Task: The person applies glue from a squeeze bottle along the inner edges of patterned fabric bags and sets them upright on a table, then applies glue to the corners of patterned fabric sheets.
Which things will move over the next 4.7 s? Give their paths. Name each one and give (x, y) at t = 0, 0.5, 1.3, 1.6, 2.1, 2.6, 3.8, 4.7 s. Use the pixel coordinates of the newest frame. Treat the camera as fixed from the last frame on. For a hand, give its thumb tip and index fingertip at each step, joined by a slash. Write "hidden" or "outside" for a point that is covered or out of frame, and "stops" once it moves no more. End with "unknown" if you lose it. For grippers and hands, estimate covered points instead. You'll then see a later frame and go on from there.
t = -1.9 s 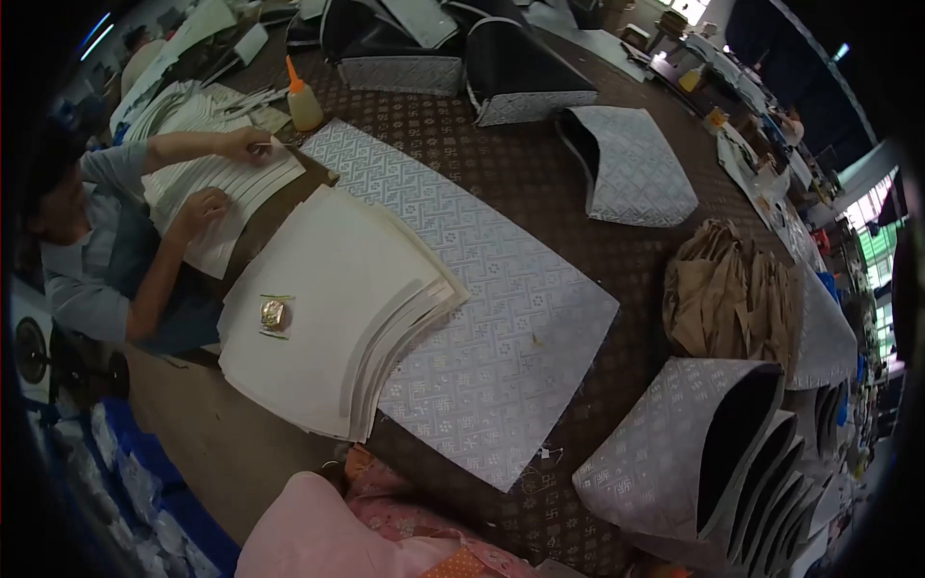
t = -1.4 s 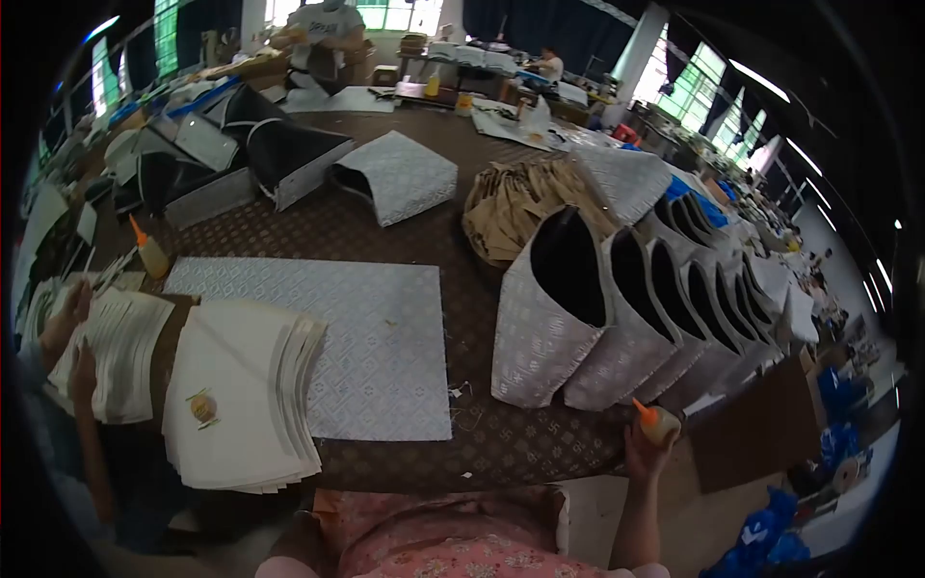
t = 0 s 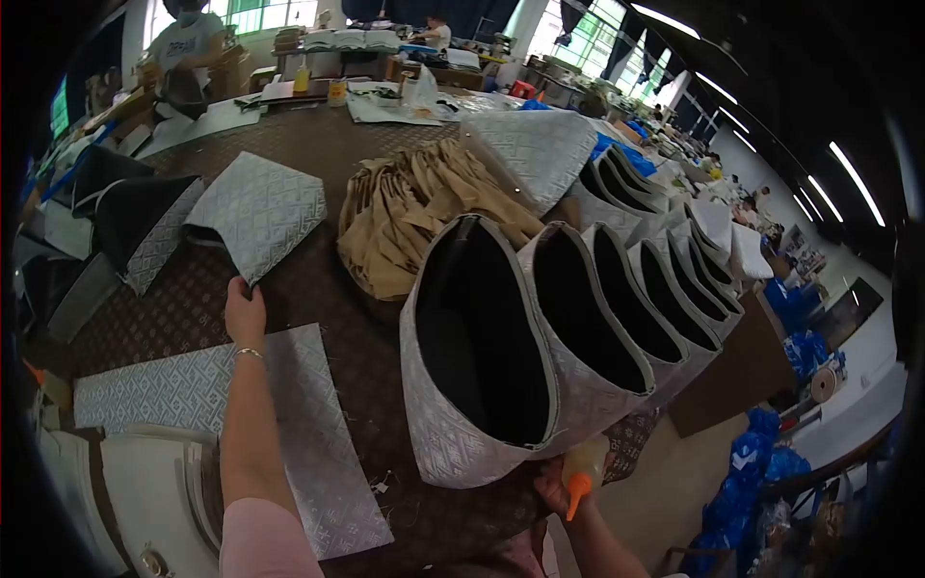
silver patterned fabric bag with black lining: (257, 214) (257, 214) (262, 233) (248, 258) (210, 321) (212, 321) (276, 441) (270, 417)
left hand: (254, 284)/(240, 275) (272, 320)/(271, 301) (269, 315)/(274, 311) (212, 344)/(220, 337) (144, 384)/(145, 368) (141, 383)/(138, 363) (141, 446)/(145, 433) (184, 495)/(141, 434)
right hand: (614, 453)/(568, 449) (608, 458)/(565, 448) (611, 453)/(565, 448) (608, 451)/(564, 446) (606, 462)/(565, 448) (604, 466)/(569, 450) stops

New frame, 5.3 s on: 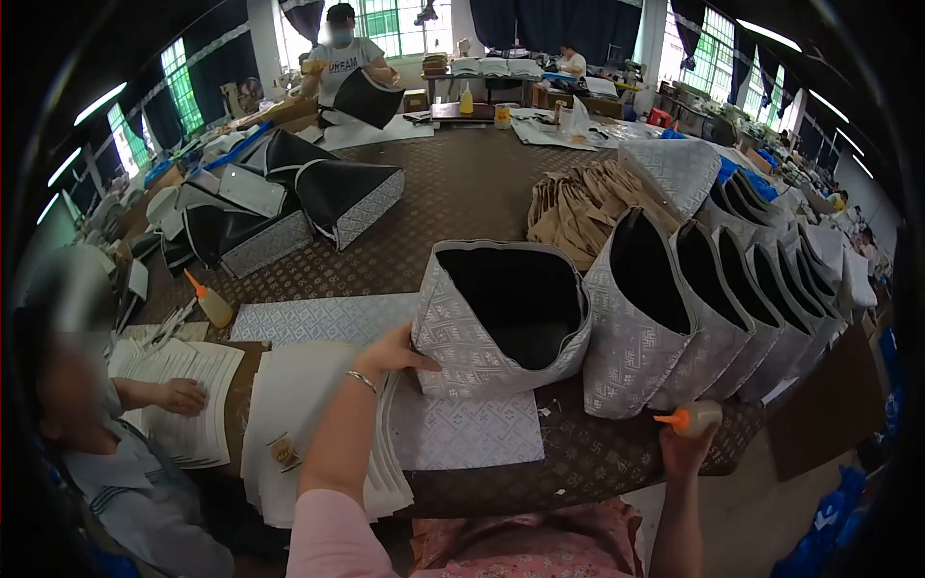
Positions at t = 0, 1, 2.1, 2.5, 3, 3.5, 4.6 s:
silver patterned fabric bag with black lining: (500, 318) (576, 352) (588, 419) (602, 433) (592, 432) (591, 434) (588, 427)
glue squeeze bottle with orange nozzle: (694, 419) (690, 430) (720, 450) (698, 455) (684, 458) (662, 492) (671, 446)
left hand: (435, 373)/(436, 321) (477, 343)/(477, 300) (536, 407)/(562, 334) (554, 423)/(589, 358) (544, 416)/(580, 354) (538, 413)/(576, 355) (534, 417)/(571, 352)
right hand: (718, 424)/(698, 406) (715, 439)/(689, 415) (740, 454)/(728, 423) (709, 477)/(708, 432) (682, 493)/(707, 435) (690, 505)/(679, 471) (690, 447)/(694, 428)

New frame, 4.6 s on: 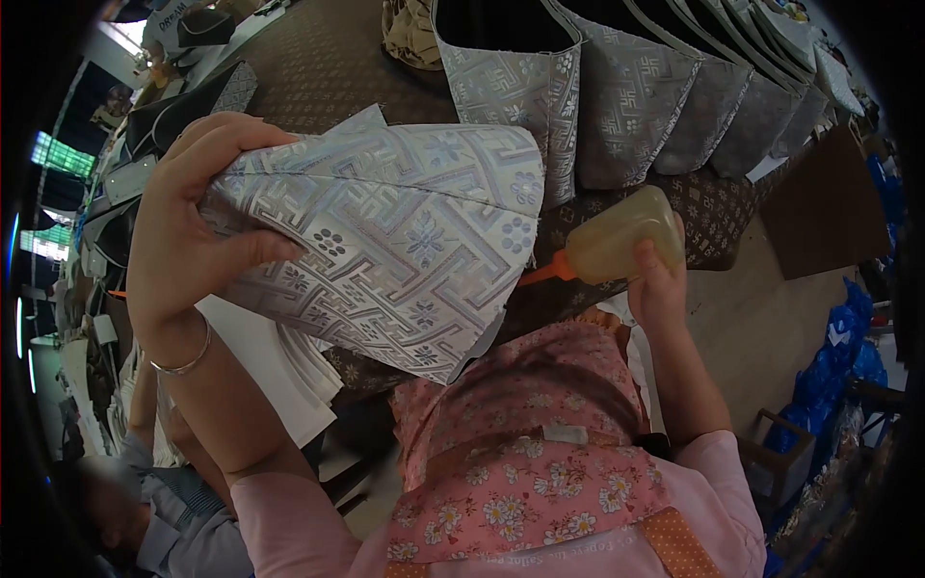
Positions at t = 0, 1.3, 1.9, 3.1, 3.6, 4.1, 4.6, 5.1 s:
silver patterned fabric bag with black lining: (390, 243) (371, 300) stops
glue squeeze bottle with orange nozzle: (619, 240) (603, 254) (596, 251) (577, 269) (584, 267) (576, 271) (573, 285) (568, 276)
left hand: (289, 258)/(284, 145) (336, 399)/(311, 414) (339, 394)/(312, 410) stops
right hand: (646, 239)/(650, 210) (622, 273)/(632, 237) (604, 268)/(629, 244) (600, 278)/(594, 249) (607, 272)/(606, 255) (597, 279)/(600, 261) (578, 311)/(613, 267) (593, 276)/(594, 253)

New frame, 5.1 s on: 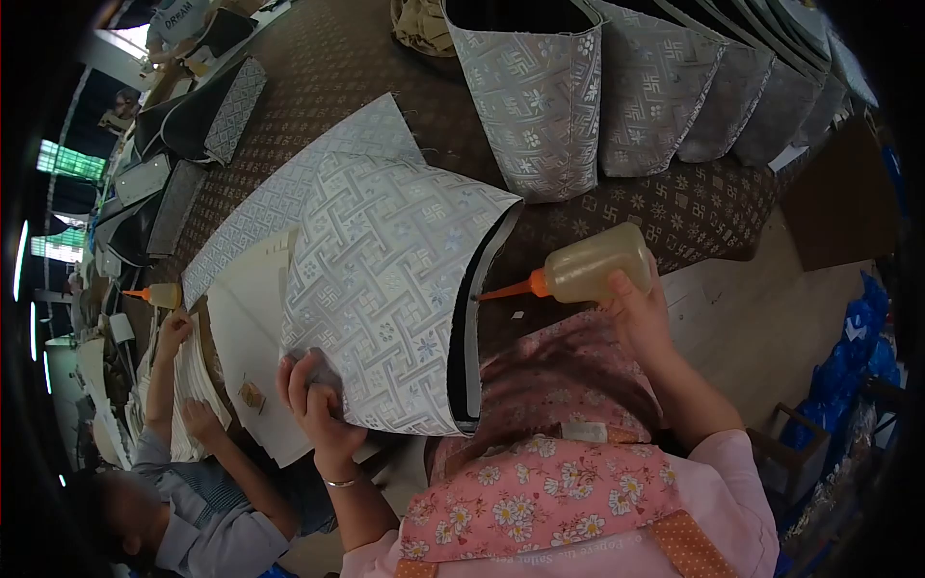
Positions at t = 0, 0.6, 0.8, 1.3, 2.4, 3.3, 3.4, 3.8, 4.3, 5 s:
silver patterned fabric bag with black lining: (390, 292) (394, 291) (396, 291) (395, 289) (400, 292) (335, 265) (330, 265) (317, 271) (316, 271) (355, 295)
glue squeeze bottle with orange nozzle: (593, 267) (581, 254) (574, 281) (577, 310) (601, 311) (628, 250) (618, 226) (582, 231) (597, 238) (614, 246)
left hand: (360, 388)/(332, 406) (364, 387)/(334, 407) (365, 387)/(335, 407) (361, 389)/(338, 405) (316, 176)/(335, 141) (206, 338)/(188, 226) (209, 336)/(184, 233) (216, 331)/(176, 242) (220, 327)/(177, 244) (300, 382)/(253, 398)
right hand: (619, 268)/(619, 243) (601, 258)/(610, 228) (594, 277)/(592, 242) (601, 301)/(588, 273) (626, 313)/(616, 273) (647, 273)/(662, 223) (627, 253)/(656, 201) (576, 262)/(623, 201) unknown

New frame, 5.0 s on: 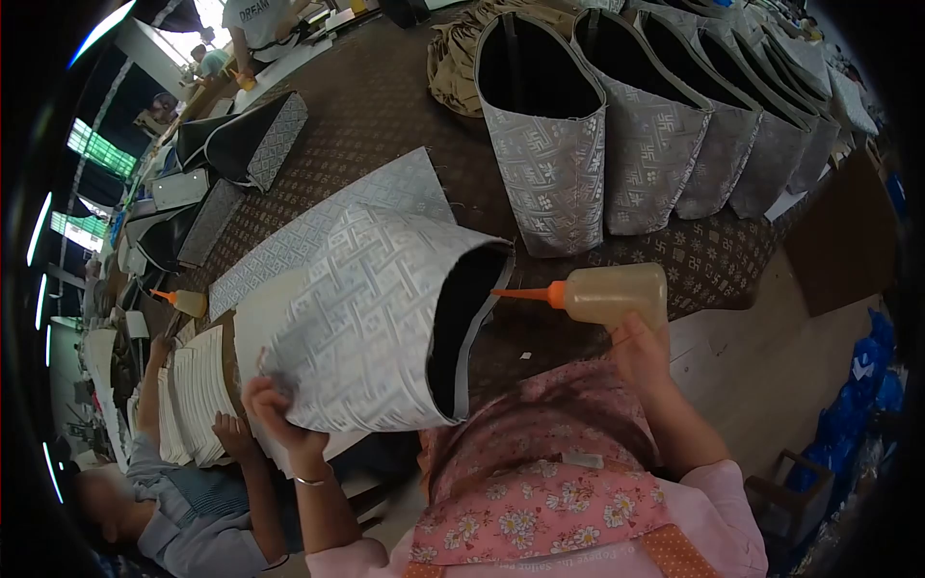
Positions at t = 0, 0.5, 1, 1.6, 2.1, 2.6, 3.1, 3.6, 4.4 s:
silver patterned fabric bag with black lining: (387, 324) (398, 330) (400, 329) (402, 328) (401, 327) (399, 325) (367, 305) (356, 222) (399, 89)
glue squeeze bottle with orange nozzle: (611, 295) (605, 283) (588, 280) (565, 312) (565, 333) (571, 327) (645, 267) (679, 238) (680, 242)
left hand: (329, 393)/(283, 401) (350, 406)/(319, 419) (358, 405)/(321, 419) (360, 404)/(324, 419) (350, 402)/(327, 421) (357, 406)/(325, 418) (356, 346)/(328, 341) (411, 221)/(385, 217) (476, 197)/(448, 175)
right hand: (626, 313)/(640, 272) (609, 297)/(639, 274) (603, 283)/(623, 258) (582, 309)/(587, 277) (586, 340)/(584, 297) (589, 337)/(587, 296) (677, 279)/(640, 261) (686, 264)/(654, 254) (637, 279)/(627, 284)

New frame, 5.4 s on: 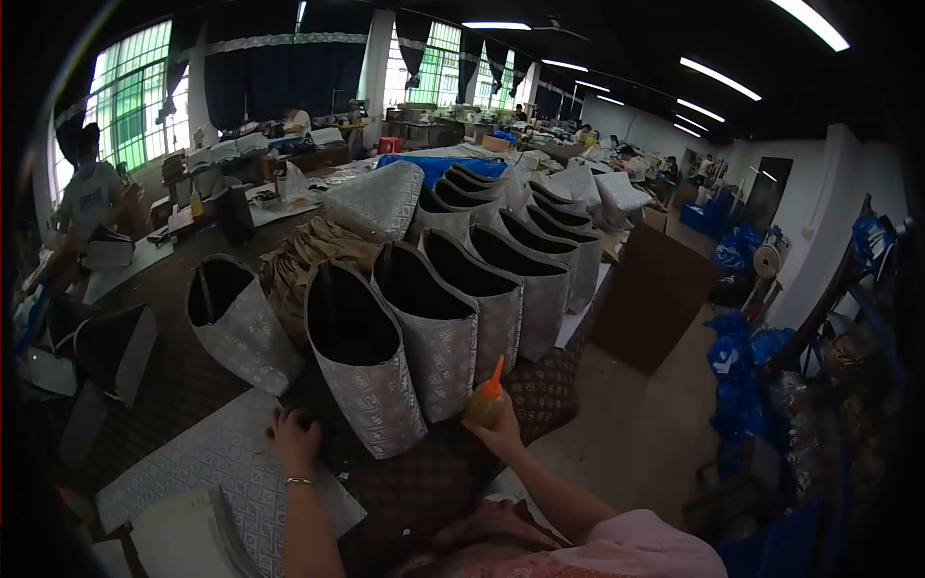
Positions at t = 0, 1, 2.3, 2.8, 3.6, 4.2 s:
glue squeeze bottle with orange nozzle: (486, 402) (437, 450) (312, 445) (297, 421) (284, 424) (275, 421)
left hand: (315, 423)/(309, 417) (306, 423)/(302, 418) (285, 428)/(286, 421) (280, 425)/(277, 411) (285, 426)/(269, 411) (270, 420)/(258, 412)
right hand: (475, 414)/(498, 388) (399, 488)/(412, 430) (307, 479)/(302, 444) (300, 454)/(305, 419) (319, 431)/(312, 422) (359, 477)/(343, 468)

